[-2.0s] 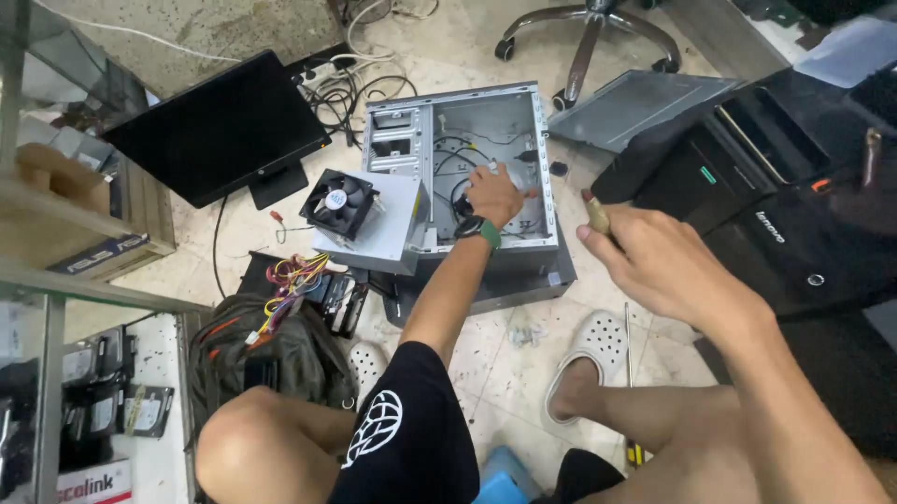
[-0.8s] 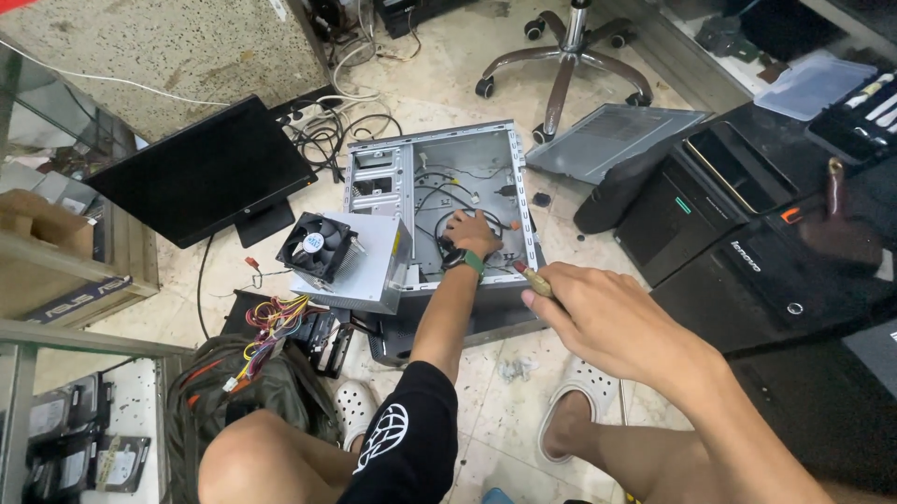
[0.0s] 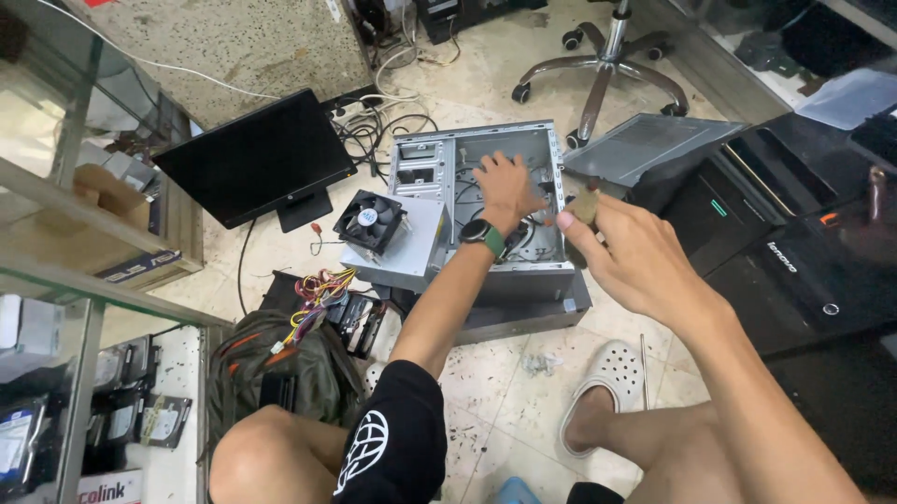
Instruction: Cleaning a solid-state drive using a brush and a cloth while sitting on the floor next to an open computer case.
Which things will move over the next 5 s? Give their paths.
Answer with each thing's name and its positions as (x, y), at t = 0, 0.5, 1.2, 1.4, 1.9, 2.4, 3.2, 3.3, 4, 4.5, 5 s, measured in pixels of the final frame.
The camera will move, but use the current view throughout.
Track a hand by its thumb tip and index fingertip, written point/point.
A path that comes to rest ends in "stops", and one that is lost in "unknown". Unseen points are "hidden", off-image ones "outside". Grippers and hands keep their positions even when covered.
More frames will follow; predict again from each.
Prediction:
black solid-state drive: hidden (492, 146) (417, 273) (418, 275) (423, 278) stops
worn wooden-handled paintbrush: (583, 207) (618, 169) (506, 247) (511, 236) stops
left hand: (545, 203)/(512, 167) (478, 101)/(518, 119) (369, 233)/(451, 240) (373, 239)/(448, 245) (377, 243)/(451, 252) stops
right hand: (562, 211)/(583, 249) (600, 156)/(572, 145) (443, 262)/(434, 244) (455, 249)/(447, 235) stops

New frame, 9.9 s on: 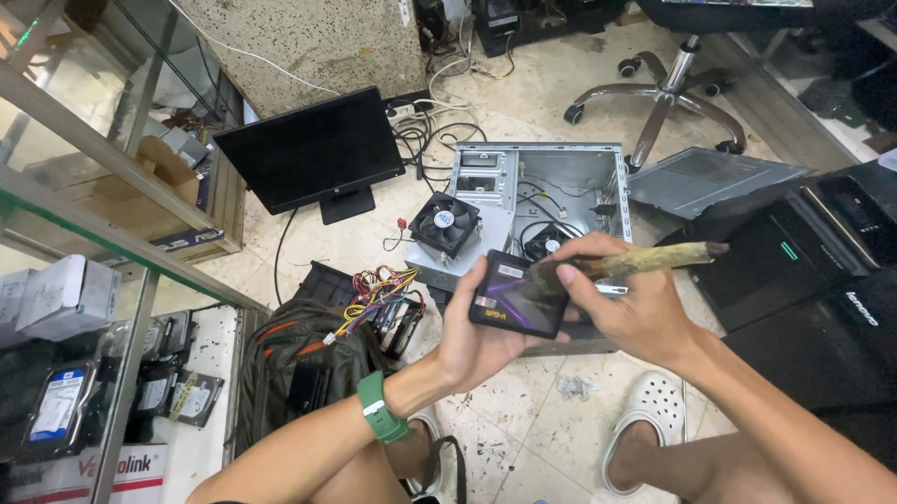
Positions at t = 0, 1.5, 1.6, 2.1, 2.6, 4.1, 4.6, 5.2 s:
black solid-state drive: (520, 295) (522, 294) (525, 294) (524, 300) (563, 317) (532, 311) (523, 301) (519, 288)
worn wooden-handled paintbrush: (631, 262) (663, 274) (650, 277) (583, 297) (592, 287) (631, 326) (626, 293) (582, 348)
left hand: (477, 255)/(551, 260) (478, 264)/(550, 239) (477, 261)/(544, 237) (478, 259)/(556, 247) (562, 349)/(523, 266) (558, 360)/(540, 311) (494, 272)/(559, 292) (479, 264)/(537, 332)
right hand: (558, 274)/(550, 262) (624, 268)/(623, 281) (610, 279)/(623, 296) (558, 352)/(568, 289) (605, 359)/(588, 295) (580, 338)/(562, 314) (575, 295)/(568, 270) (535, 344)/(518, 326)

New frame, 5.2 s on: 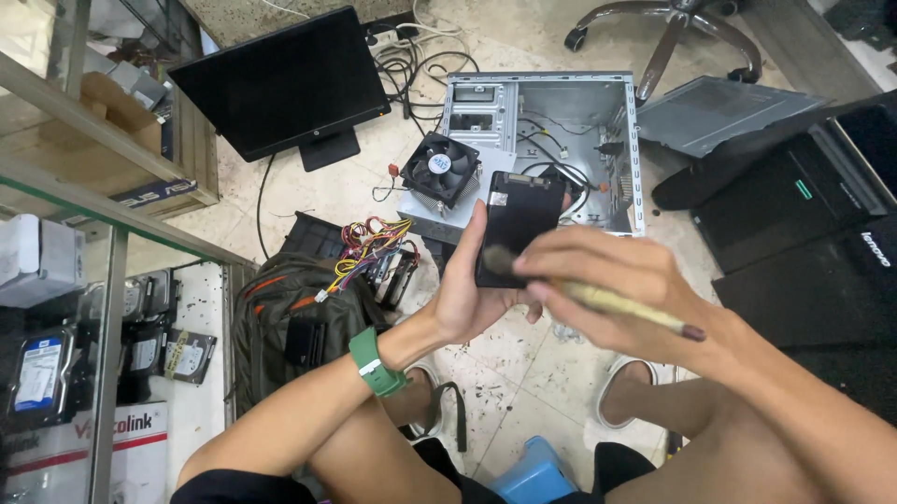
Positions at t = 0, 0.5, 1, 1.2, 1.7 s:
black solid-state drive: (520, 230) (522, 234) (519, 238) (523, 233) (536, 246)
worn wooden-handled paintbrush: (591, 294) (591, 302) (646, 241) (596, 290) (622, 213)
left hand: (475, 203)/(540, 278) (472, 207)/(557, 210) (475, 206)/(558, 216) (481, 208)/(553, 240) (541, 246)/(574, 242)
right hand: (538, 291)/(520, 272) (539, 307)/(521, 291) (594, 231)/(585, 219) (546, 295)/(530, 275) (573, 246)/(592, 227)

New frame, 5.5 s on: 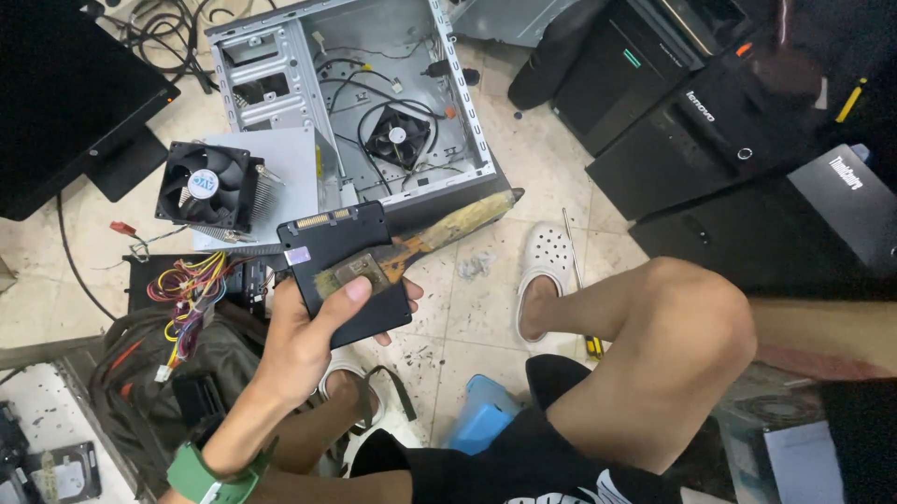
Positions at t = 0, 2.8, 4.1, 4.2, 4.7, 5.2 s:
black solid-state drive: (345, 274) (331, 267) (361, 254) (365, 262) (378, 253) (374, 278)
worn wooden-handled paintbrush: (418, 246) (442, 223) (449, 273) (459, 247) (435, 314) (461, 274)
left hand: (363, 283)/(395, 265) (245, 262)/(359, 249) (310, 229)/(407, 223) (319, 231)/(410, 242) (328, 241)/(415, 250) (327, 236)/(431, 267)

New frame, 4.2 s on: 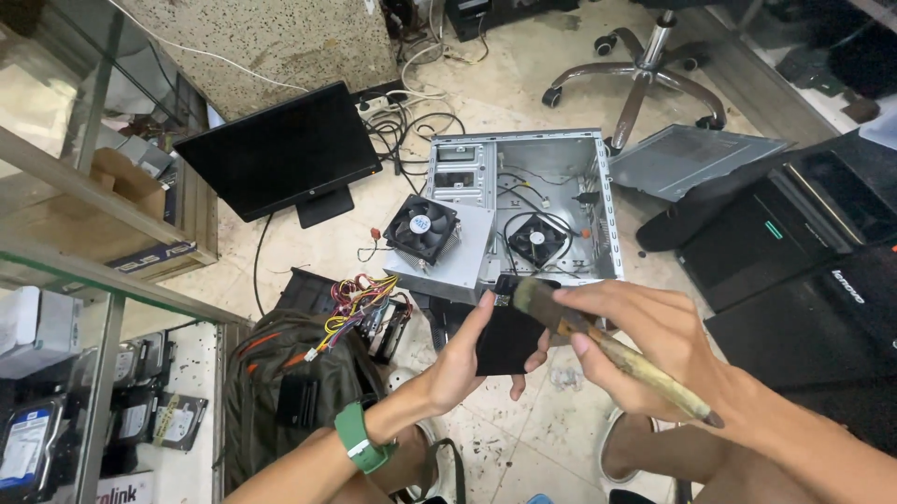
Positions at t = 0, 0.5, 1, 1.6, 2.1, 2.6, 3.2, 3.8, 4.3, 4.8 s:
black solid-state drive: (513, 328) (523, 324) (522, 346) (523, 325) (545, 344) (531, 327) (534, 322) (524, 314) (541, 328) (553, 344)
worn wooden-handled paintbrush: (614, 351) (573, 400) (610, 375) (645, 367) (646, 347) (683, 370) (704, 362) (690, 317) (581, 314) (575, 376)
left hand: (488, 289)/(555, 326) (492, 300)/(552, 333) (502, 298)/(571, 355) (506, 286)/(559, 337) (528, 314)/(572, 357) (515, 296)/(569, 341) (513, 297)/(565, 337) (490, 294)/(558, 319) (520, 318)/(583, 318) (568, 356)/(578, 321)
right hand: (576, 347)/(557, 308) (552, 384)/(523, 361) (572, 355)/(548, 338) (578, 349)/(569, 332) (582, 333)/(579, 316) (592, 349)/(603, 330) (616, 340)/(622, 325) (620, 304)/(623, 293) (617, 323)/(575, 297) (603, 327)/(594, 345)

